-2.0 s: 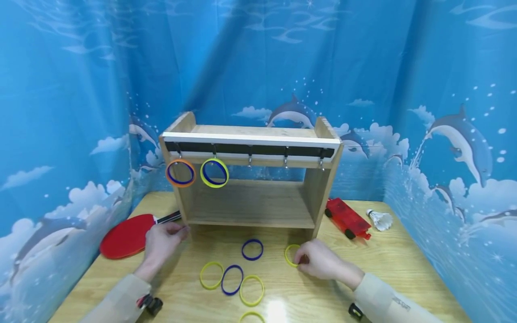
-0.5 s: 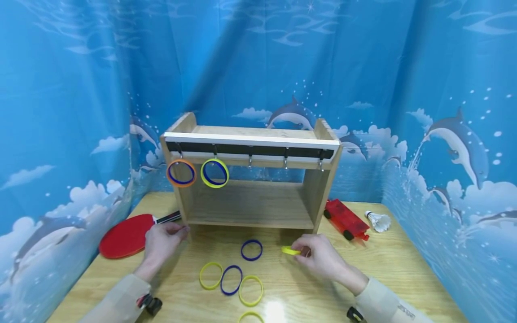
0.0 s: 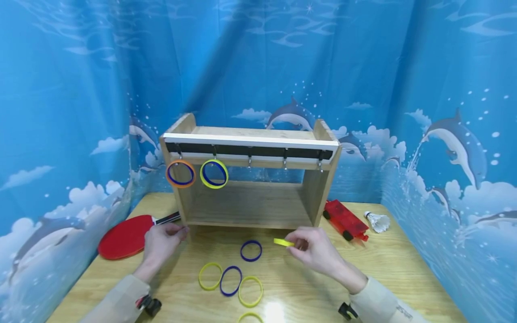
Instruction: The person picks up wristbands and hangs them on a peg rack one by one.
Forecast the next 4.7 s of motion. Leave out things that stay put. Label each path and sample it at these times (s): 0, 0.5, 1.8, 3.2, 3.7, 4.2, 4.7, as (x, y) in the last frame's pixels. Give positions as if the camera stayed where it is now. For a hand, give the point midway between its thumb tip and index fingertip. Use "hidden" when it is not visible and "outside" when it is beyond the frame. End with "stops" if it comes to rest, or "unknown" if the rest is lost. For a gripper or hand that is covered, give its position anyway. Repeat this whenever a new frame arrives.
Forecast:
yellow wristband: (284, 242) (277, 227) (254, 185) (252, 176) stops
right hand: (287, 247) (279, 232) (266, 184) (261, 182) (265, 189) (258, 267) (257, 302)

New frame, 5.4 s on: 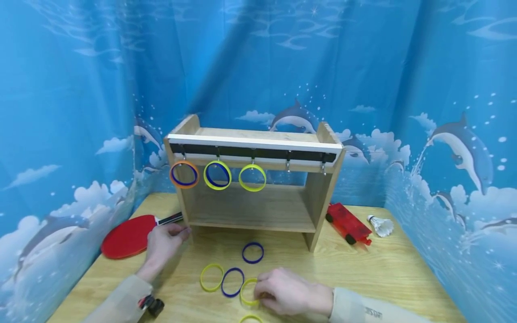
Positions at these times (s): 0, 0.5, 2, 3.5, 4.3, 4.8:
yellow wristband: (251, 293) (251, 287) (255, 243) (256, 176) stops
right hand: (258, 303) (258, 296) (261, 247) (266, 180) (266, 184) (265, 194)

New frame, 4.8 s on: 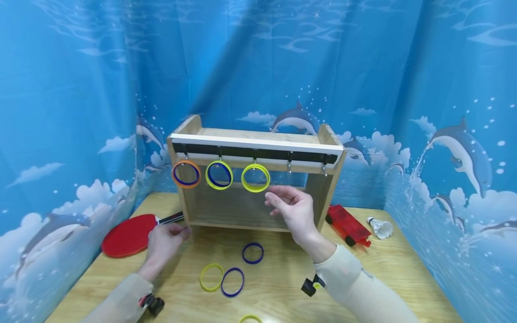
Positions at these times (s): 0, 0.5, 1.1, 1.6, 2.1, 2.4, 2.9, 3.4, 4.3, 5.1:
yellow wristband: (250, 320) (250, 320) (250, 321) (250, 320) (248, 315) (248, 313) (250, 293) (254, 273) (274, 218) (295, 180)
right hand: (267, 194) (248, 299) outside outside outside outside (257, 306) (259, 280) (283, 224) (305, 184)

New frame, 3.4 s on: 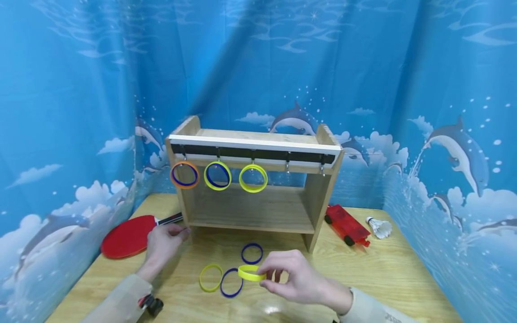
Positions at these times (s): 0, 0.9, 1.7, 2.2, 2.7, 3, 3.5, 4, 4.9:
yellow wristband: (252, 273) (272, 218) (293, 180) (294, 178) (292, 181) (290, 184) (286, 184) stops
right hand: (258, 280) (281, 224) (303, 184) (305, 181) (300, 187) (295, 191) (288, 194) (287, 194) (235, 285)

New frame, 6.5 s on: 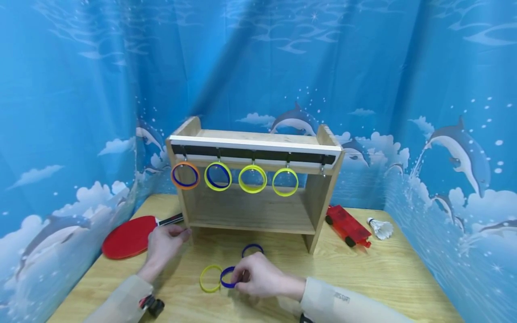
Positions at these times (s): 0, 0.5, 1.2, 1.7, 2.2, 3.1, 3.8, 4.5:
blue wristband: (230, 277) (234, 274) (239, 270) (243, 264) (252, 242) (290, 195) (293, 179) (287, 183)
right hand: (234, 287) (238, 284) (242, 281) (245, 274) (255, 251) (298, 200) (303, 180) (299, 188)

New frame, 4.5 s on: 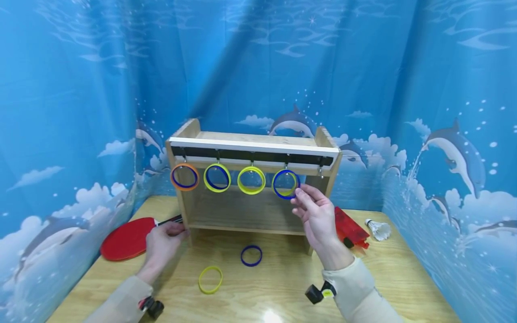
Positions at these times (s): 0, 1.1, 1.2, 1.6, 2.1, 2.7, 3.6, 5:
blue wristband: (251, 256) (251, 256) (251, 256) (251, 256) (250, 255) (249, 256) (247, 257) (264, 242)
right hand: (297, 189) (289, 204) (280, 215) (253, 261) (247, 267) (246, 266) (252, 267) (268, 245)

